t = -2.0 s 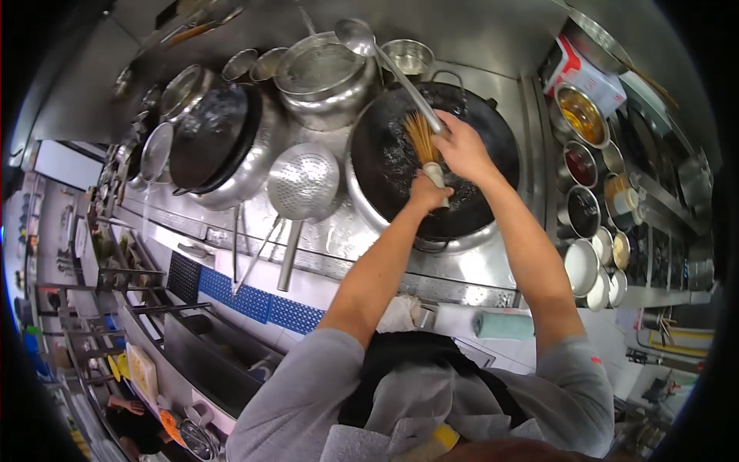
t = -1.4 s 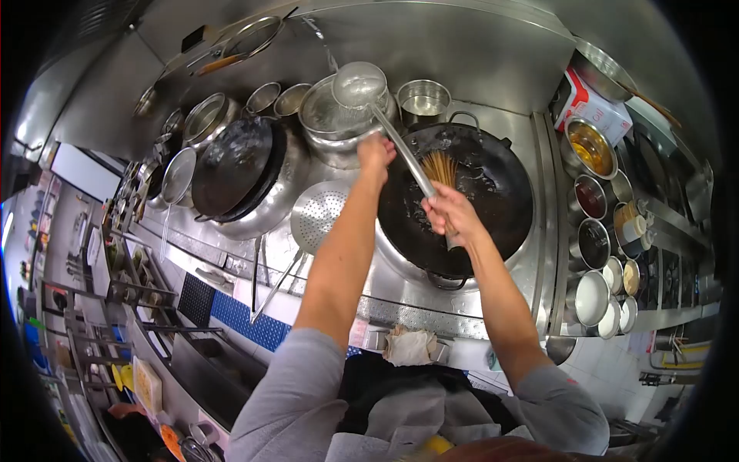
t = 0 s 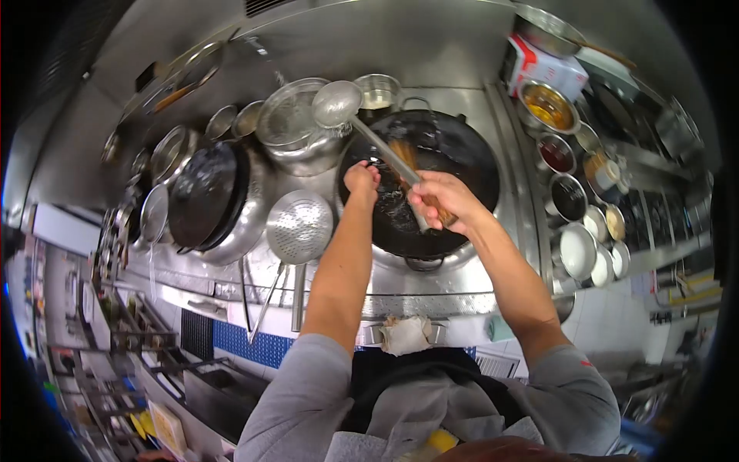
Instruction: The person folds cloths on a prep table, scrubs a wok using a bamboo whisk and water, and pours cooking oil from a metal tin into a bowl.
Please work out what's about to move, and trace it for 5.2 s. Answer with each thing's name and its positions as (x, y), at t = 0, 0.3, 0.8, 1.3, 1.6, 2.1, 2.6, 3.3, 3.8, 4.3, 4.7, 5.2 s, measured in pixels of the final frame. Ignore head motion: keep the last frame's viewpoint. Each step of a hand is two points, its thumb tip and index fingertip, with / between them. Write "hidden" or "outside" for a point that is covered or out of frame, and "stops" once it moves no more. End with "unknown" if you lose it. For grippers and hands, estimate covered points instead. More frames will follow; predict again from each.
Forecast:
steel ladle with wooden handle: (376, 142) (438, 160) (463, 202) stops
steel stock pot: (562, 307) (562, 307) (562, 307) (562, 307) (562, 307) (562, 307) (562, 307) (562, 307) (562, 307) (553, 302) (581, 348) (668, 283)
left hand: (362, 165)/(367, 161) (394, 157)/(398, 162) (426, 188)/(425, 187) (378, 212)/(372, 202) (348, 378)/(345, 372) (396, 366)/(397, 362) (367, 435)/(366, 430) (407, 411)/(406, 405) (428, 413)/(427, 411) (411, 430)/(407, 426) (431, 423)/(429, 421) (455, 390)/(453, 388)
right hand: (417, 187)/(415, 189) (491, 239)/(486, 212) (442, 238)/(444, 222) (409, 215)/(402, 207) (357, 310)/(366, 304) outside (441, 424)/(440, 415) (544, 384)/(544, 381) (545, 400)/(543, 401) (547, 319)/(542, 325) (585, 370)/(580, 375) (670, 314)/(665, 314)

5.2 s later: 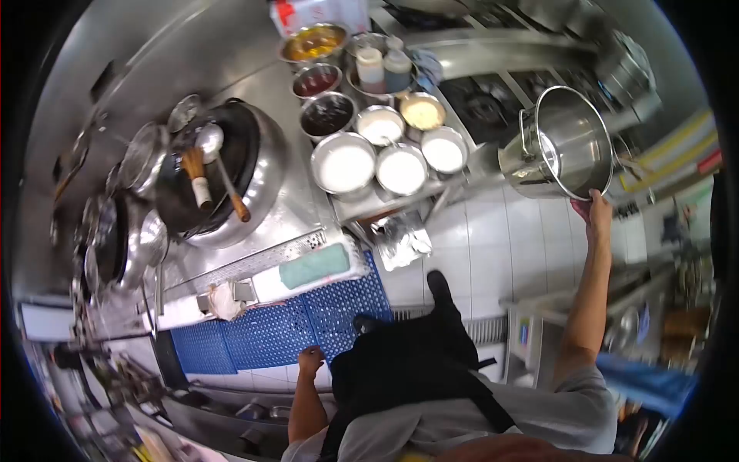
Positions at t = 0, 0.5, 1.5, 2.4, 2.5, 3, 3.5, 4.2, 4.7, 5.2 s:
steel stock pot: (559, 146) (513, 86) stops
soya oil tin: (401, 239) (401, 239) (404, 253) (413, 311) (417, 306) (405, 314) (377, 346) (228, 354) hidden hidden
left hand: (320, 350)/(320, 348) (390, 384)/(393, 384) (430, 412)/(434, 413) (398, 408)/(399, 410) (391, 407)/(394, 406) (388, 401)/(388, 398) (380, 383)/(383, 381) (265, 436)/(269, 428) unknown
right hand: (591, 189)/(582, 192) (540, 124)/(538, 142) (407, 259)/(408, 257) (414, 320)/(417, 314) (413, 317)/(418, 309) (407, 321)/(410, 308) (375, 354)/(384, 344) (150, 338)/(168, 328) unknown

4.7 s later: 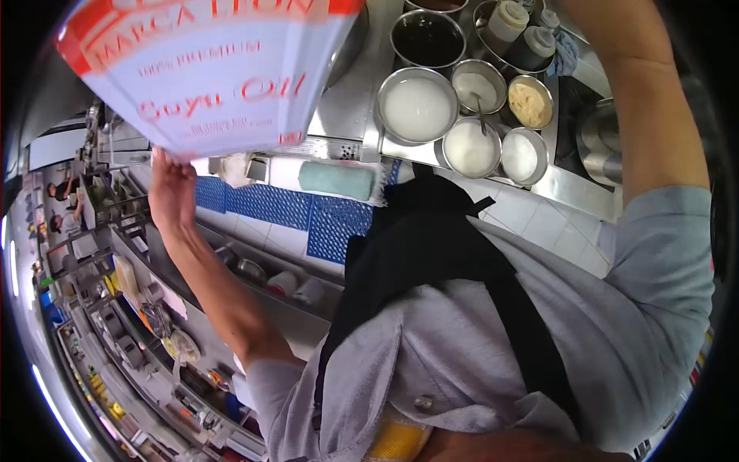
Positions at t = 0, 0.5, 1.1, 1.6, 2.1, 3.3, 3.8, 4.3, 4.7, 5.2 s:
soya oil tin: hidden hidden outside outside outside hidden hidden outside outside (98, 71)

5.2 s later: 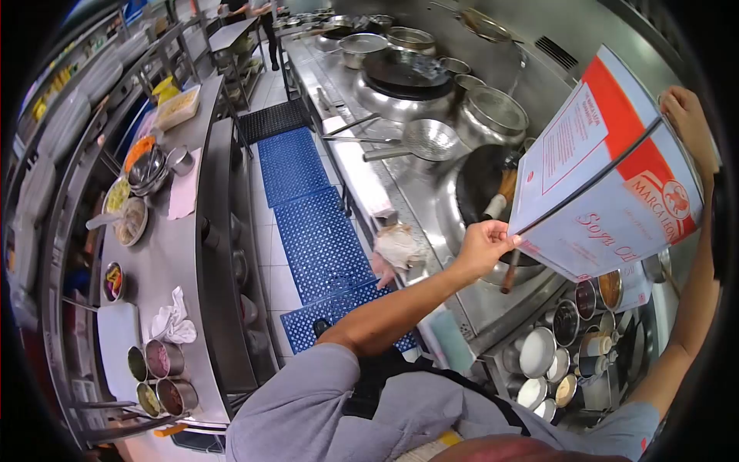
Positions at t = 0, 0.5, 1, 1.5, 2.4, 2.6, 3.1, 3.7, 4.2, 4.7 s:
soya oil tin: (600, 173) (334, 64) (275, 76) (252, 83) (272, 89) (275, 84) (278, 81) (279, 53) (301, 34) (310, 32)
fine mesh strainer with wire handle: (361, 44) (361, 44) (361, 44) (361, 44) (344, 8) (342, 9) (347, 20) stops
left hand: (517, 238)/(512, 232) (294, 182)/(295, 175) (243, 160)/(242, 158) (210, 53)/(208, 53) (314, 20)/(316, 18) (320, 15)/(321, 13) (297, 29)/(297, 27) (249, 87)/(252, 90) (255, 54)/(256, 55) (268, 24)/(269, 27)
right hand: (663, 96)/(669, 112) outside (267, 31)/(270, 38) (246, 76)/(248, 80) (260, 85)/(262, 90) (265, 81)/(266, 85) (267, 79)/(271, 82) (274, 27)/(276, 28) (317, 14)/(320, 16) (338, 20)/(340, 24)

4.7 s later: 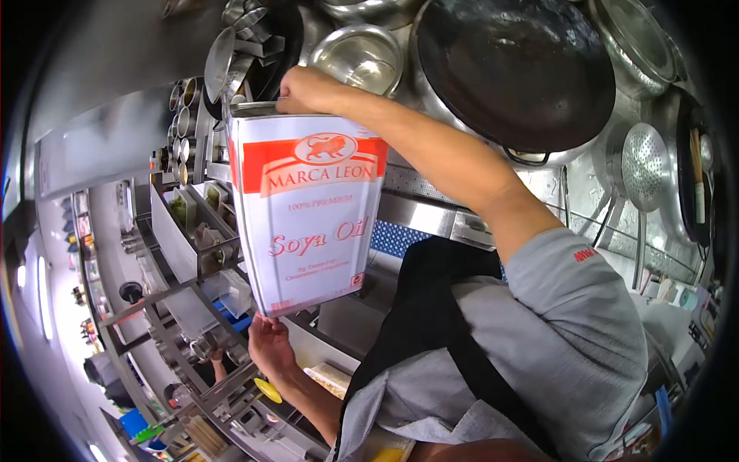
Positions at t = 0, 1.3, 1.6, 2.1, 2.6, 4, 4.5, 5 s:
soya oil tin: (306, 210) (288, 190) (283, 187) (276, 180) (267, 174) (260, 161) (264, 175) (277, 217)
left hand: (252, 319)/(260, 313) (176, 308)/(188, 298) (164, 306)/(176, 296) (136, 300)/(150, 285) (110, 281)/(130, 267) (86, 264)/(104, 242) (95, 290)/(112, 264) (170, 358)/(175, 331)
right hand: (280, 109)/(289, 103) (286, 91)/(298, 91) (286, 88)/(300, 91) (290, 81)/(305, 89) (303, 76)/(310, 86) (314, 66)/(311, 76) (297, 85)/(306, 86) (302, 87)/(309, 87)

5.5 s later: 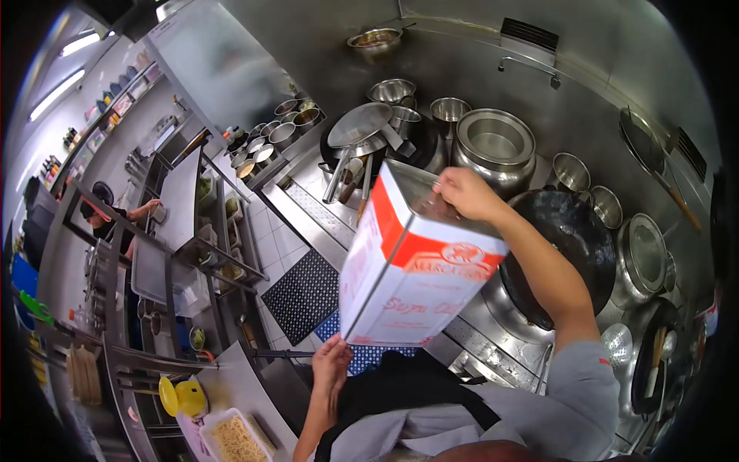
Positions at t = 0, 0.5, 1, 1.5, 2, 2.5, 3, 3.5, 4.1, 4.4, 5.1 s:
soya oil tin: (416, 260) (394, 275) (532, 428) hidden hidden hidden hidden outside (605, 459) stops
left hand: (341, 341)/(341, 333) (378, 337)/(382, 333) (448, 403)/(454, 401) (532, 456)/(536, 453) outside unknown
right hand: (438, 190)/(442, 195) (502, 253)/(506, 260) unknown

